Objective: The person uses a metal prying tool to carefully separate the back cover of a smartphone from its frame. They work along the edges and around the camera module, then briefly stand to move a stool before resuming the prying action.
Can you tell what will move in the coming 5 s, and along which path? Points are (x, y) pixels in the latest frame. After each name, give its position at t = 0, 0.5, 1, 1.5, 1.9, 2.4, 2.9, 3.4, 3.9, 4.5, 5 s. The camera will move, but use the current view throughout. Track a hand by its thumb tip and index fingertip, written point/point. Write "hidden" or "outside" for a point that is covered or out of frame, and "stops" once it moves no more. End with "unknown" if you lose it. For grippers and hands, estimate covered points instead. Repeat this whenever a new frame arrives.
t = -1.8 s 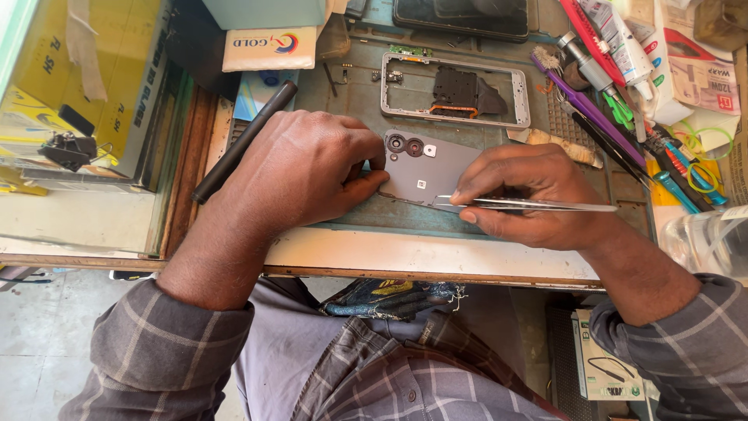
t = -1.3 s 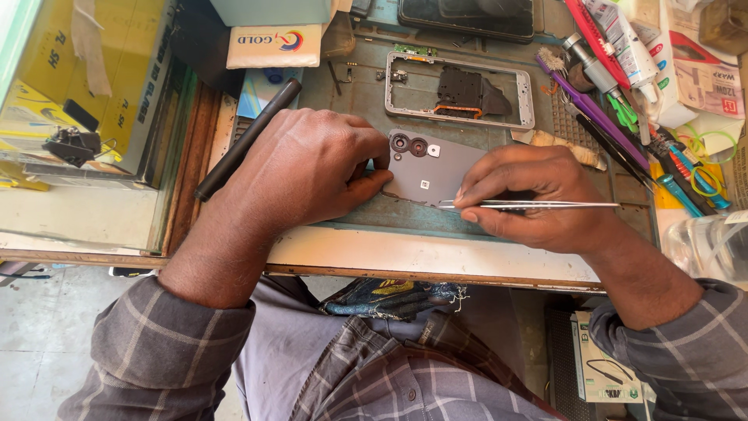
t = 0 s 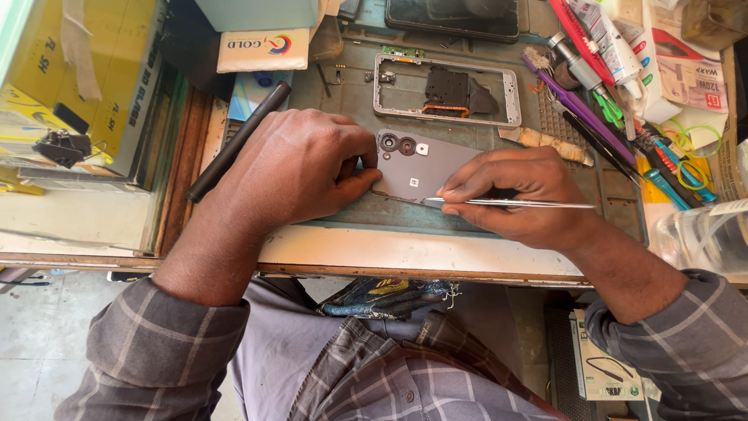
metal tweezers: (512, 203) (511, 211) (511, 203) (505, 213) (510, 210) (507, 212) (510, 209) (507, 208) (507, 208) (509, 207) (496, 215)
right hand: (454, 213)/(460, 203) (452, 220)/(458, 211) (452, 212)/(459, 203) (448, 218)/(451, 208) (450, 219)/(457, 209) (447, 218)/(455, 209) (448, 215)/(457, 207) (449, 219)/(456, 209) (447, 220)/(455, 212) (446, 215)/(454, 204) (442, 221)/(429, 195)

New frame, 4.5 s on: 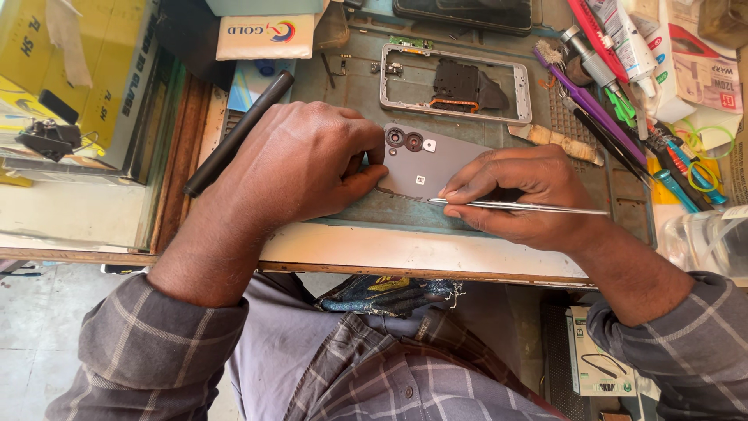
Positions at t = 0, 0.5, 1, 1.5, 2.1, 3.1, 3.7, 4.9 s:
metal tweezers: (520, 207) (506, 216) (491, 206) (476, 207) (491, 208) (530, 171) (625, 156) (562, 155)
gray phone back cover: (438, 170) (446, 165) (446, 164) (447, 166) (454, 171) stops
left hand: (378, 172)/(366, 159) (376, 169)/(369, 153) (374, 163)/(366, 147) (373, 163)/(365, 149) (395, 213)/(401, 191) (396, 162)/(361, 163) (370, 368)/(350, 361) (332, 378)/(302, 387)
right hand: (454, 214)/(463, 203) (449, 220)/(437, 193) (456, 219)/(448, 187) (450, 218)/(445, 196) (462, 224)/(459, 199) (497, 172)/(509, 148) (646, 173)/(583, 124) (548, 199)/(535, 166)

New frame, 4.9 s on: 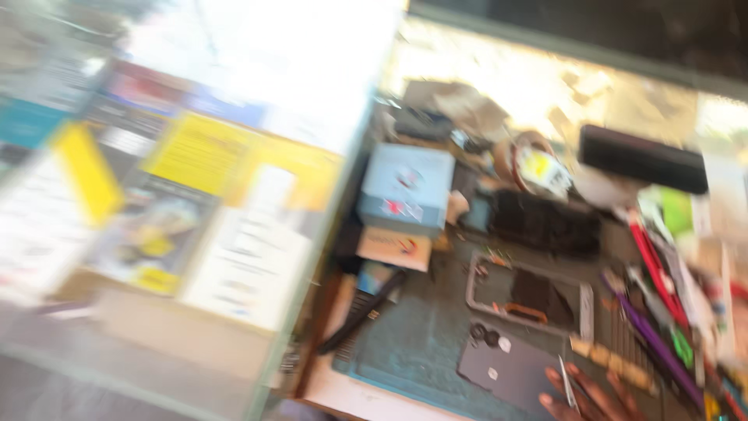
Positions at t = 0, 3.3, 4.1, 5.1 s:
metal tweezers: (569, 388) hidden outside outside
dark gray plastic stool: hidden (257, 247) (267, 366) outside
left hand: (276, 409)/(249, 401) (292, 249)/(263, 255) (278, 408)/(267, 383) outside

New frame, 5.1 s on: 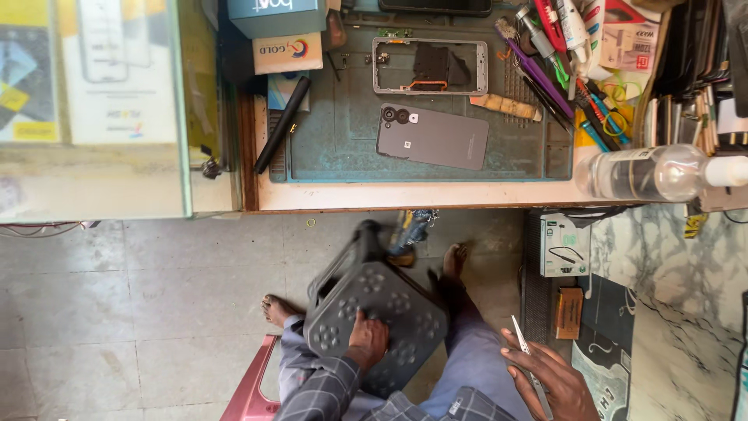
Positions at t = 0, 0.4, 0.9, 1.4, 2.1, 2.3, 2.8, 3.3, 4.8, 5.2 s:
metal tweezers: (532, 367) (530, 344) (539, 230) (512, 186) (503, 215) (515, 218) (508, 292) (495, 244) (494, 180) (477, 159)
dark gray plastic stool: (375, 318) (396, 319) (402, 308) (390, 273) (391, 272) (391, 272) hidden hidden (389, 243) (389, 243)
left hand: (387, 340)/(380, 330) (403, 340)/(402, 326) (397, 300)/(406, 252) (405, 307)/(407, 284) (394, 284)/(391, 269) (388, 273)/(385, 259) (401, 260)/(396, 244) (425, 291)/(424, 268) (397, 168)/(389, 164) (393, 169)/(395, 158)
right hand: (511, 371)/(504, 352) (512, 349)/(507, 330) (517, 228)/(515, 217) (487, 197)/(493, 179) (489, 217)/(495, 198) (493, 221)/(503, 201) (483, 303)/(495, 286) (481, 249)/(489, 230) (497, 184)/(483, 167) (479, 165)/(461, 139)

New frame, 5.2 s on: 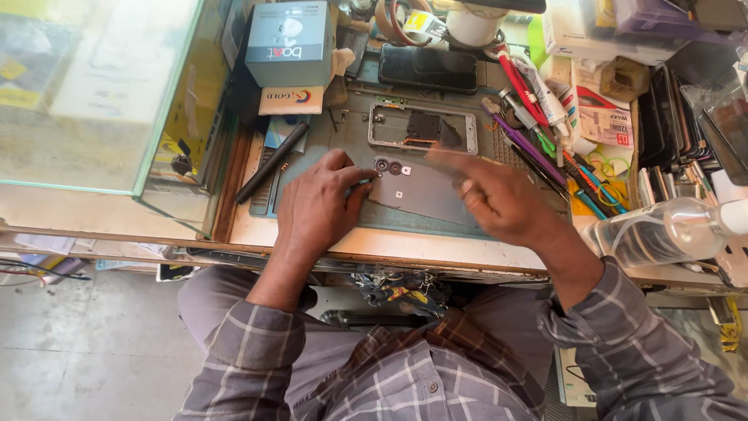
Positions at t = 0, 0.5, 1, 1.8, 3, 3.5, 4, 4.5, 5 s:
metal tweezers: (458, 178) (427, 204) (418, 204) (417, 205) (415, 204) stops
right hand: (461, 186)/(440, 152) (449, 210)/(428, 199) (445, 212)/(427, 203) (440, 212)/(425, 201) (439, 213)/(424, 202) stops

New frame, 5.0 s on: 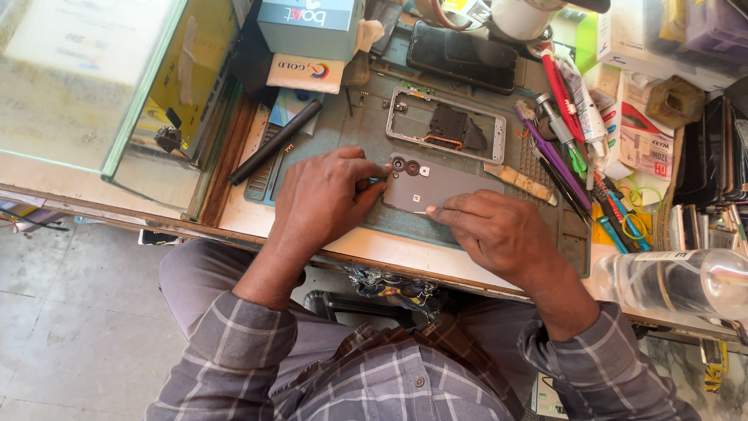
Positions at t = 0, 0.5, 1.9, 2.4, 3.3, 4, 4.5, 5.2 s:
metal tweezers: (425, 213) (426, 212) (432, 215) (443, 213) (426, 209) (423, 207) (424, 206) (510, 202)
right hand: (452, 227)/(434, 212) (456, 231)/(435, 213) (452, 226)/(448, 215) (461, 225)/(455, 212) (456, 222)/(438, 207) (454, 221)/(433, 205) (449, 221)/(432, 205) (507, 188)/(508, 162)

